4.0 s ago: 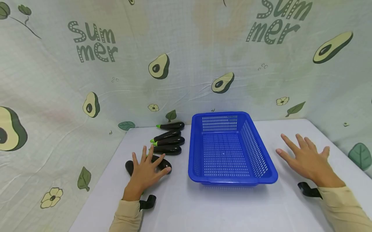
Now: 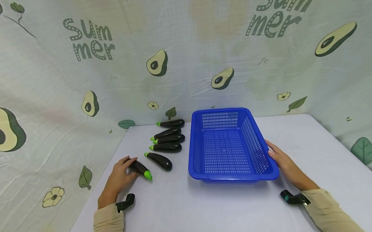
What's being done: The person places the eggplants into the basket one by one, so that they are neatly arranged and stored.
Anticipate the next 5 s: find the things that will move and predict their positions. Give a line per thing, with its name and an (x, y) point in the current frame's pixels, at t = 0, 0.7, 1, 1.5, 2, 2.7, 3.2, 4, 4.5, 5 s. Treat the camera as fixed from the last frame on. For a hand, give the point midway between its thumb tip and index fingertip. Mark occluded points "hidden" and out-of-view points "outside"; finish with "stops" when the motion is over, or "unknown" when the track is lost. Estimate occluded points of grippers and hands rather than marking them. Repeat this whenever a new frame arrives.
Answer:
dark purple eggplant with green stem: (139, 168) (141, 165) (142, 163) (146, 156) (157, 147) (167, 139) (174, 136) (183, 131) (190, 130) (200, 127)
left hand: (134, 168) (136, 166) (138, 165) (143, 158) (154, 150) (165, 143) (172, 139) (181, 135) (188, 132) (197, 130)

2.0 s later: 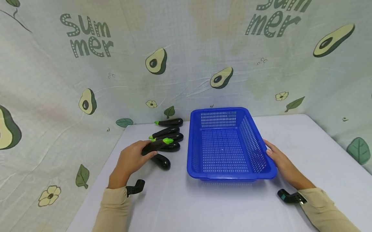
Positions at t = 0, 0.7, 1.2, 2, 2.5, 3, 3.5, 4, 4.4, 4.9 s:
dark purple eggplant with green stem: (155, 146) (166, 138) (173, 135) (182, 130) (189, 129) (198, 126) (204, 125) (208, 126) (209, 129) (212, 131)
left hand: (153, 149) (164, 142) (171, 138) (179, 134) (187, 131) (196, 129) (202, 128) (205, 128) (208, 130) (213, 130)

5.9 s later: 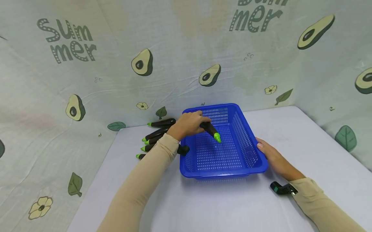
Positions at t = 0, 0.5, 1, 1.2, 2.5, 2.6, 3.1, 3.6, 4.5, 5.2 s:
dark purple eggplant with green stem: (209, 128) (210, 128) (209, 130) (210, 127) (213, 125) (214, 124) (215, 124) (215, 124) (215, 124) (211, 125)
left hand: (209, 127) (212, 127) (216, 127) (218, 129) (217, 124) (217, 125) (217, 124) (214, 124) (214, 122) (196, 125)

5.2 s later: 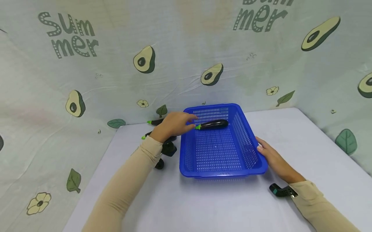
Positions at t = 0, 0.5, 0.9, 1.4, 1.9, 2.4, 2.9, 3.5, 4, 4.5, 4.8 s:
dark purple eggplant with green stem: (159, 163) (159, 163) (159, 163) (159, 163) (153, 159) (153, 159) (153, 159) (153, 155) (152, 151) stops
left hand: (197, 124) (180, 139) (172, 147) (161, 151) (150, 155) (153, 160) (154, 161) (154, 157) (153, 154) (151, 151) (150, 151)

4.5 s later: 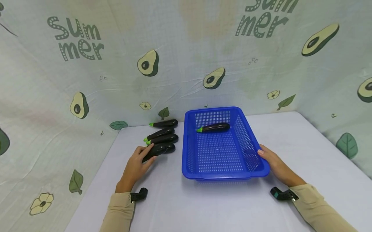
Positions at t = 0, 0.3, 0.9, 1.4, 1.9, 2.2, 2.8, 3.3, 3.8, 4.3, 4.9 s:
dark purple eggplant with green stem: (155, 151) (154, 151) (153, 148) (156, 148) (161, 143) (163, 140) (167, 138) (169, 136) (175, 133) (180, 131) (189, 126)
left hand: (154, 153) (153, 153) (153, 150) (156, 149) (162, 145) (164, 142) (168, 138) (171, 137) (177, 133) (182, 131) (190, 127)

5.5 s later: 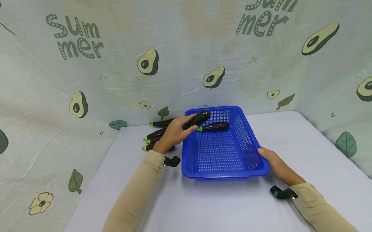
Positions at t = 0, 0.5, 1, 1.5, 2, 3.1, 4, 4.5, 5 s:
dark purple eggplant with green stem: (195, 121) (197, 117) (200, 117) (204, 118) (209, 117) (212, 119) (213, 120) (214, 123) (215, 127)
left hand: (198, 121) (199, 117) (202, 116) (207, 116) (210, 117) (215, 117) (215, 121) (214, 125) (214, 128)

